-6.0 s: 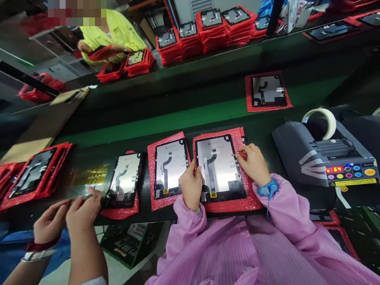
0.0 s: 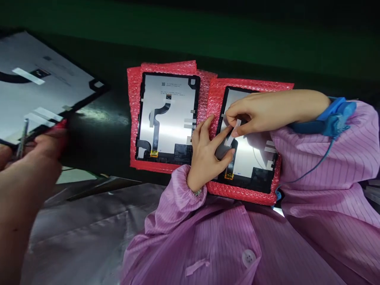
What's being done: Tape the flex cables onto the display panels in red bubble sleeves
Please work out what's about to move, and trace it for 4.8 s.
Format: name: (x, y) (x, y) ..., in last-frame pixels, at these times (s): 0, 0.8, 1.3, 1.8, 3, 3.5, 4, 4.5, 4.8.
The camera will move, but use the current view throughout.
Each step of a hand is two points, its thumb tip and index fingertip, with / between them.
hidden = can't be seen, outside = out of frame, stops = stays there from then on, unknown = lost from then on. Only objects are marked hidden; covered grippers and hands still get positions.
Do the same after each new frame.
strip of white tape: (233, 132) (230, 117) (251, 117) (242, 130) (230, 139) (233, 134) (233, 136) (242, 128) (242, 128)
left hand: (233, 149)/(231, 128) (235, 152)/(239, 144) (228, 143)/(238, 140) (234, 140)/(242, 124) (236, 161)/(233, 149) (236, 162)/(235, 150) (237, 162)/(235, 152) (238, 151)/(241, 135) (251, 143)/(246, 141)
right hand: (228, 136)/(240, 127) (233, 129)/(234, 115) (257, 105)/(262, 113) (242, 123)/(251, 123) (232, 133)/(241, 131) (229, 134)/(238, 131) (230, 132)/(238, 126) (276, 86)/(280, 90) (332, 181)/(331, 179)

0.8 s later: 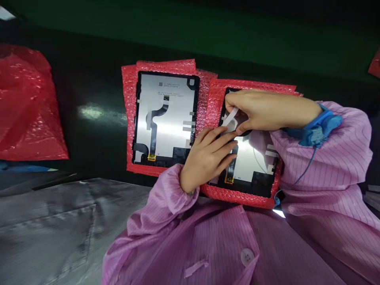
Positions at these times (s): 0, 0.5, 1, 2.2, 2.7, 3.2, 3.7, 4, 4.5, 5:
strip of white tape: (230, 119) (255, 120) (243, 132) (231, 142) (233, 137) (234, 138) (243, 131) (243, 131) hidden hidden
left hand: (235, 154)/(239, 146) (228, 145)/(238, 141) (234, 142)/(242, 126) (236, 163)/(233, 151) (236, 164)/(235, 152) (236, 164)/(235, 154) (238, 153)/(241, 137) (251, 145)/(245, 143) (268, 152)/(246, 153) (247, 38)/(233, 45)
right hand: (233, 131)/(234, 117) (260, 109)/(263, 116) (243, 125)/(252, 125) (233, 136)/(242, 133) (229, 136)/(238, 133) (230, 133)/(238, 128) (276, 89)/(280, 92) (329, 183)/(327, 180) outside outside

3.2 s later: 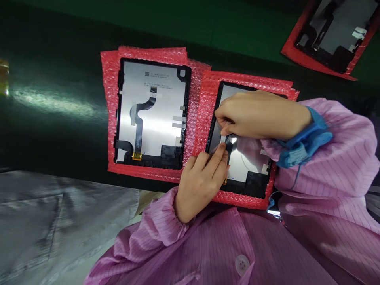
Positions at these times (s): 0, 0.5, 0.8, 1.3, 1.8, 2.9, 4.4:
strip of white tape: (224, 138) (234, 130) (234, 130) hidden hidden hidden hidden
strip of white tape: hidden hidden hidden hidden outside (263, 107) (242, 117)
left hand: (227, 166)/(226, 154) (229, 153)/(233, 137) (243, 146)/(238, 143) (261, 154)/(238, 153) (244, 22)/(228, 30) (243, 129)/(249, 115) (241, 129)/(250, 116)
right hand: (222, 132)/(230, 127) (273, 84)/(277, 89) (322, 189)/(321, 186) outside outside (266, 108)/(281, 97) (244, 114)/(260, 106)

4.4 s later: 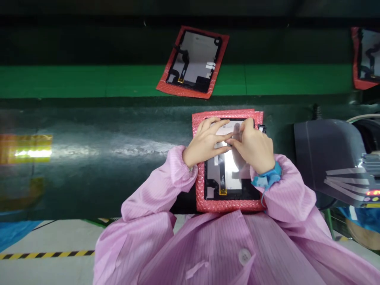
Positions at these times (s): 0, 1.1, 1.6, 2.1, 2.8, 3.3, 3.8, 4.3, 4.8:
display panel on red bubble sleeve: (230, 161) (234, 167) (212, 180) (197, 181) (167, 160) stops
display panel on red bubble sleeve: (194, 62) (183, 65) (177, 64) (169, 62) (137, 151) (266, 167) (260, 168) (240, 169) (235, 163)
left hand: (230, 149)/(234, 138) (168, 76)/(161, 74) unknown
right hand: (229, 137)/(239, 130) (261, 184)/(266, 182) (230, 198)/(234, 159) (210, 190)/(212, 158) (214, 187)/(210, 154) (293, 190)/(284, 170) (288, 187)/(277, 166) (277, 189)/(262, 163) (261, 180)/(255, 162)

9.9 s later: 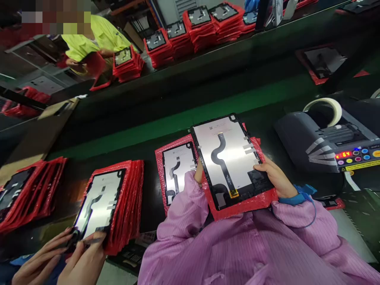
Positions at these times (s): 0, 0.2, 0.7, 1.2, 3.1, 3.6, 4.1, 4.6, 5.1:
display panel on red bubble sleeve: (232, 161) (223, 159) (231, 162) (238, 164) (259, 177) (259, 177) hidden hidden hidden
display panel on red bubble sleeve: (324, 62) (324, 62) (324, 62) (324, 62) hidden (263, 96) (237, 162) stops
strip of white tape: (351, 181) (351, 181) (351, 181) (351, 181) (351, 181) (351, 181) (351, 181) (353, 182) (301, 185)
right hand: (252, 165)/(245, 148) (249, 163)/(242, 145) (251, 164)/(244, 148) (257, 169)/(250, 152) (277, 171)/(270, 170) (294, 153)/(274, 150) (266, 175)/(260, 165) (348, 187)/(339, 189) (313, 182)/(309, 184)

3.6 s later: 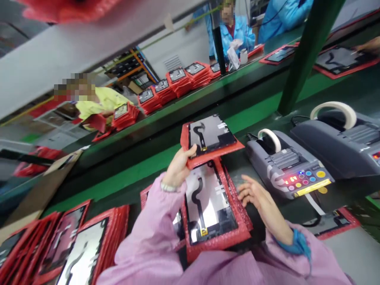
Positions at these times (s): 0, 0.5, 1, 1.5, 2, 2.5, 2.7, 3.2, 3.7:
display panel on red bubble sleeve: (211, 137) (207, 196) (211, 193) stops
strip of white tape: (315, 204) (315, 204) (314, 204) (250, 222) (195, 196) stops
left hand: (202, 143)/(197, 144) (195, 218)/(194, 211) (203, 212)/(202, 196) (196, 206)/(197, 193) (195, 201)/(185, 181) (194, 200)/(182, 180) (194, 200)/(178, 181) (195, 200)/(178, 182) (193, 203)/(191, 197)
right hand: (251, 183)/(241, 178) (229, 210)/(231, 196) (306, 213)/(307, 214) (253, 219)/(252, 221) (191, 195)/(195, 192) (189, 194)/(196, 189) (186, 190)/(196, 188) (189, 188)/(196, 189) (195, 192)/(196, 191)

